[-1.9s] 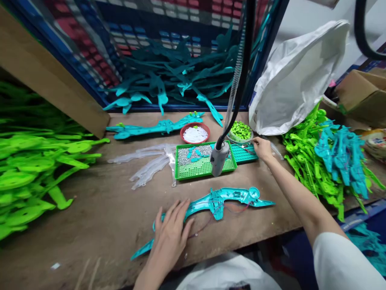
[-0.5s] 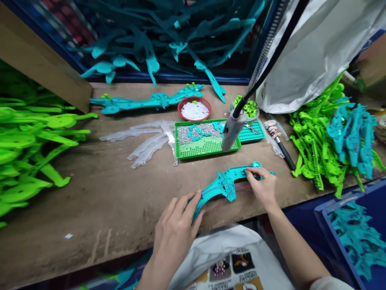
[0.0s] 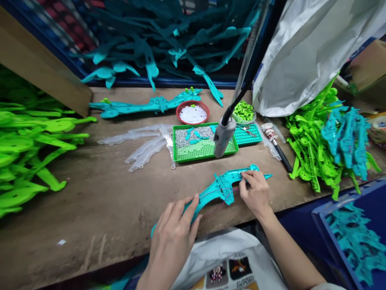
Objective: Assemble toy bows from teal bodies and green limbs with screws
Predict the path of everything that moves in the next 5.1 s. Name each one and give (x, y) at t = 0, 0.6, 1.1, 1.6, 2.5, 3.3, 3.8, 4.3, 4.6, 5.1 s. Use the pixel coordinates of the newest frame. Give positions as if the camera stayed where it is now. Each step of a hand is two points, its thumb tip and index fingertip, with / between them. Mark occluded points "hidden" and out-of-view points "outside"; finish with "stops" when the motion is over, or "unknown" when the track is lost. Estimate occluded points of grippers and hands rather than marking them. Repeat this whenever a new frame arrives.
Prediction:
thin LED wire string: (202, 213) (202, 213) (202, 213) (202, 213) (202, 213) (202, 213) (181, 237) (179, 238) (193, 223) (176, 231)
left hand: (196, 215)/(200, 198) (191, 212)/(196, 195) (193, 213)/(196, 196) (194, 215)/(197, 197) (196, 222)/(199, 205) (191, 208)/(193, 193) (162, 242)/(159, 238) (160, 243)/(157, 229) (179, 225)/(179, 214) (214, 220)/(215, 214)
right hand: (246, 178)/(239, 173) (250, 129)/(247, 128) (256, 130)/(255, 128) (253, 173)/(250, 170) (244, 179)/(243, 178) (258, 187)/(252, 176) (256, 200)/(255, 196) (238, 214)/(233, 216) (263, 185)/(260, 181) (255, 189)/(253, 185)

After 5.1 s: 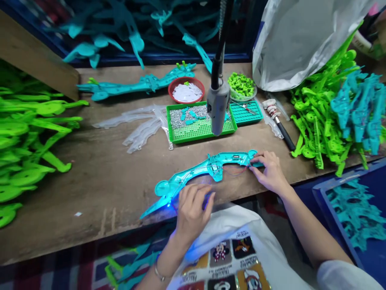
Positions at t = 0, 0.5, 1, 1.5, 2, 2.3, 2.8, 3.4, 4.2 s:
thin LED wire string: (175, 205) (186, 201) (186, 201) (191, 196) (178, 179) (182, 169) (195, 156) (191, 176) (210, 171)
left hand: (211, 195)/(212, 190) (244, 177)/(245, 177) (245, 180)/(245, 180) (170, 211)/(169, 201) (164, 202)/(164, 199) (171, 185)/(171, 180) (184, 168)/(186, 167) (187, 181)/(192, 174) (204, 170)/(201, 178)
right hand: (253, 167)/(251, 163) (249, 180)/(250, 173) (249, 177)/(251, 173) (227, 194)/(219, 190) (236, 205)/(230, 209) (323, 170)/(329, 166) (268, 163)/(271, 154) (200, 210)/(182, 210) (221, 172)/(211, 169)

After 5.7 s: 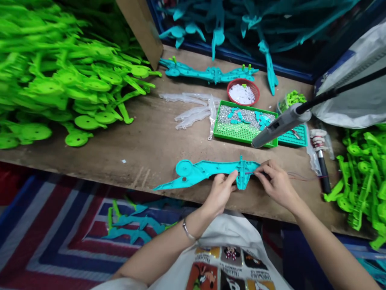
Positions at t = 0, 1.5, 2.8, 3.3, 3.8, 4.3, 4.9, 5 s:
teal toy bow body: (243, 172) (243, 176) (239, 176) (241, 179) (242, 181) stops
thin LED wire string: (247, 172) (246, 173) (236, 174) (234, 177) (237, 181) (237, 181) (229, 181) (229, 182)
left hand: (240, 170)/(241, 174) (239, 180)/(237, 178) (226, 173)/(233, 170) (226, 180)/(232, 175) (225, 185)/(235, 180) (229, 187)/(236, 179) (222, 184)/(224, 184) (222, 184)/(224, 184)
right hand: (258, 172)/(255, 173) (253, 173)/(248, 173) (250, 179)/(244, 176) (249, 179)/(245, 168) (248, 184)/(244, 173) (247, 185)/(244, 174) stops

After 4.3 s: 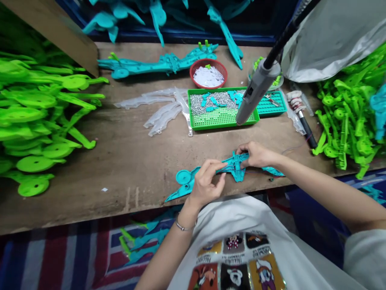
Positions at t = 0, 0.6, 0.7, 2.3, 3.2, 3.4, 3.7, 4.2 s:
thin LED wire string: (230, 167) (224, 169) (224, 170) (225, 168) (223, 166) (222, 166) (226, 170) (219, 166)
left hand: (224, 175)/(228, 165) (217, 175)/(219, 174) (217, 175)/(219, 174) (219, 171)/(220, 170) (214, 168)/(216, 166) (214, 168)/(216, 167) (220, 178)/(226, 174) (211, 166)/(213, 165)

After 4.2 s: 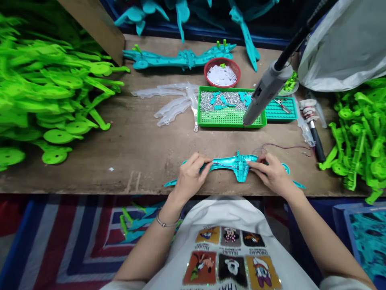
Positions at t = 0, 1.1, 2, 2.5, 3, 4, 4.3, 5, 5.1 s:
teal toy bow body: (240, 166) (241, 164) (233, 170) (233, 170) (233, 170) (235, 164) (235, 164) (229, 165) (229, 165)
green bow limb: hidden hidden hidden hidden (131, 164) (169, 161) (174, 161) stops
thin LED wire string: (218, 164) hidden (168, 157) (214, 150) (212, 151) (213, 157) (213, 157) (186, 162) (185, 162)
right hand: (255, 170)/(249, 165) (265, 173)/(255, 170) (187, 153)/(191, 154) (220, 149)/(220, 147) (218, 151)/(218, 149) (220, 158)/(215, 156) (219, 157)/(216, 156) (192, 158)/(193, 161) (186, 160)/(187, 163)

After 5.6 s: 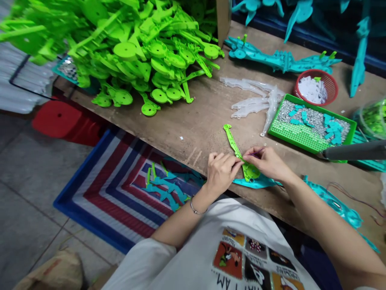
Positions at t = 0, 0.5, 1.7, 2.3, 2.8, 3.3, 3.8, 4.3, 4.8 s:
teal toy bow body: (302, 187) (302, 187) (302, 187) (302, 187) (302, 187) (302, 187) (302, 187) (302, 187) (312, 192)
thin LED wire string: (243, 159) (241, 156) (242, 159) (252, 156) stops
left hand: (240, 163)/(238, 164) (233, 161)/(232, 152) (244, 158)/(237, 150) (244, 162)/(236, 152) (244, 162)/(236, 152) (247, 162)/(233, 148) (246, 163)/(233, 147) (245, 163)/(232, 146) (252, 190)/(258, 170)
right hand: (243, 157)/(244, 160) (243, 156)/(243, 158) (244, 160)/(243, 159) (247, 161)/(245, 161) (247, 173)/(242, 168) (257, 174)/(250, 172) (252, 170)/(253, 173) (260, 179)/(256, 178) (259, 174)/(258, 177)

